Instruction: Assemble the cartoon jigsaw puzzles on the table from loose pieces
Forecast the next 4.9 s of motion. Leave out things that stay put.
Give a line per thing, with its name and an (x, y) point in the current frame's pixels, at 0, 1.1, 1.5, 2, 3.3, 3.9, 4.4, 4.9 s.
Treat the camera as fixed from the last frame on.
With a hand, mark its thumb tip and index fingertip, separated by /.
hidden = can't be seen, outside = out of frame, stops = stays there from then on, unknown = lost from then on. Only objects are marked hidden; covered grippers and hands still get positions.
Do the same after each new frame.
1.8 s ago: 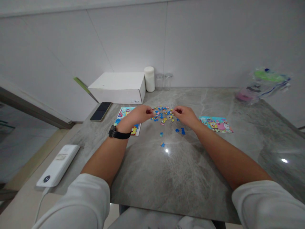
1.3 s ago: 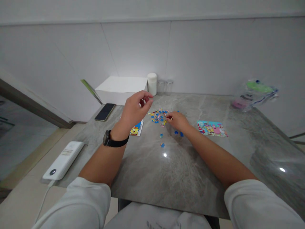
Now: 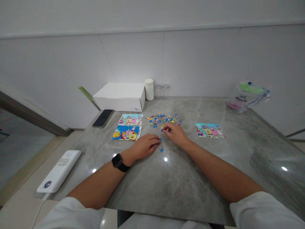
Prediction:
blue puzzle piece: (162, 130) (161, 131) (163, 129) (163, 130) (160, 138) stops
right hand: (164, 131)/(163, 131) (164, 131)/(162, 132) (166, 130)/(163, 130) (165, 130)/(163, 129) (161, 135)/(158, 134) (165, 129)/(163, 129) (170, 124)/(167, 124) (176, 118)/(174, 118)

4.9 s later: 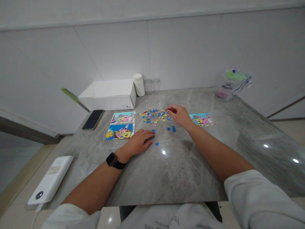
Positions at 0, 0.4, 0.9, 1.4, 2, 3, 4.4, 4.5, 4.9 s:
yellow puzzle piece with dark markings: hidden hidden hidden (163, 122) (177, 128) (178, 139) stops
left hand: (152, 141)/(156, 137) (150, 138)/(154, 134) (152, 138)/(155, 134) (150, 137)/(154, 133) (154, 144)/(157, 143) (149, 136)/(151, 137) (143, 121)/(144, 119) (144, 121)/(144, 120) (142, 123)/(142, 120)
right hand: (168, 112)/(165, 112) (176, 104)/(174, 103) (166, 118)/(166, 117) (164, 124)/(163, 122) (178, 128)/(178, 127) (179, 131)/(177, 132) stops

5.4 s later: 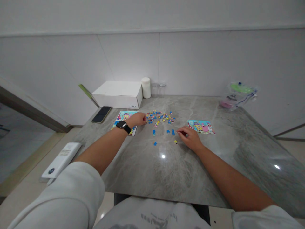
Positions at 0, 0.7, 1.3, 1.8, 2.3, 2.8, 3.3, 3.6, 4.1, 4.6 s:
yellow and blue puzzle piece: (145, 120) (150, 130) (153, 136) (155, 143) stops
blue puzzle piece: (155, 144) (155, 144) hidden hidden hidden (162, 145) stops
left hand: (144, 123)/(145, 122) (150, 132)/(149, 130) (151, 136)/(151, 135) (153, 143)/(154, 143) (153, 143)/(154, 144) (154, 141)/(155, 143) (151, 135)/(153, 136) (149, 127)/(151, 126) (148, 120)/(148, 118) (147, 121)/(147, 118)
right hand: (179, 132)/(177, 134) (178, 133)/(176, 134) (158, 152)/(154, 148) (161, 147)/(158, 147) (161, 147)/(160, 147) (165, 143)/(162, 144) (173, 133)/(171, 134) (172, 133)/(171, 134) (171, 135)/(168, 136) (173, 111)/(172, 112)

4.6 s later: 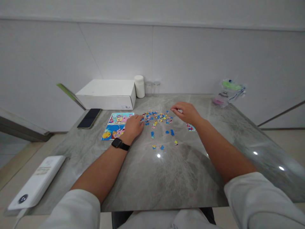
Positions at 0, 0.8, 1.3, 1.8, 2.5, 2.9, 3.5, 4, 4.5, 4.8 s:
left hand: (143, 122)/(143, 119) (146, 123)/(147, 122) (146, 124)/(148, 123) (144, 123)/(144, 123) (150, 125)/(151, 123) (142, 121)/(143, 117) (137, 120)/(139, 116) (138, 116)/(139, 114) (142, 118)/(140, 118) (141, 118)/(141, 117)
right hand: (172, 110)/(170, 111) (158, 118)/(157, 116) (158, 122)/(155, 120) (161, 123)/(157, 123) (159, 123)/(153, 121) (158, 123)/(152, 123) (160, 121)/(154, 120) (160, 120)/(155, 119) stops

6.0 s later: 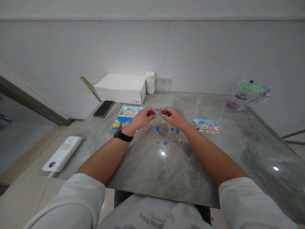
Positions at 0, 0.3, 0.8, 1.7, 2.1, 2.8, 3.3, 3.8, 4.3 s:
yellow puzzle piece: (158, 116) (159, 125) (161, 129) (157, 139) stops
left hand: (156, 116)/(156, 114) (159, 124)/(158, 122) (153, 127)/(155, 127) (157, 142)/(153, 140) (156, 142)/(154, 140) (156, 142)/(155, 142) (156, 142)/(155, 141) (157, 142)/(154, 141) (155, 140)/(153, 140)
right hand: (162, 116)/(159, 114) (159, 127)/(160, 125) (161, 129)/(163, 127) (160, 138)/(157, 138) (159, 138)/(158, 138) (157, 140)/(158, 139) stops

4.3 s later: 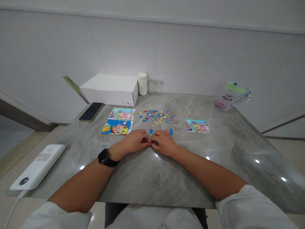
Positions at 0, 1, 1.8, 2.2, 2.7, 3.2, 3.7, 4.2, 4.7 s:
pale multicolored puzzle piece: hidden hidden hidden hidden hidden hidden (143, 107) (146, 109) (150, 108)
left hand: (148, 143)/(147, 143) (142, 128)/(142, 128) (145, 111)/(145, 109) (146, 111)/(146, 111) (144, 110)/(144, 111) (142, 109)/(142, 110) (142, 108)/(143, 108) (146, 110)/(145, 109) (149, 110)/(148, 109)
right hand: (151, 145)/(151, 144) (174, 117)/(174, 118) (172, 117)/(172, 119) stops

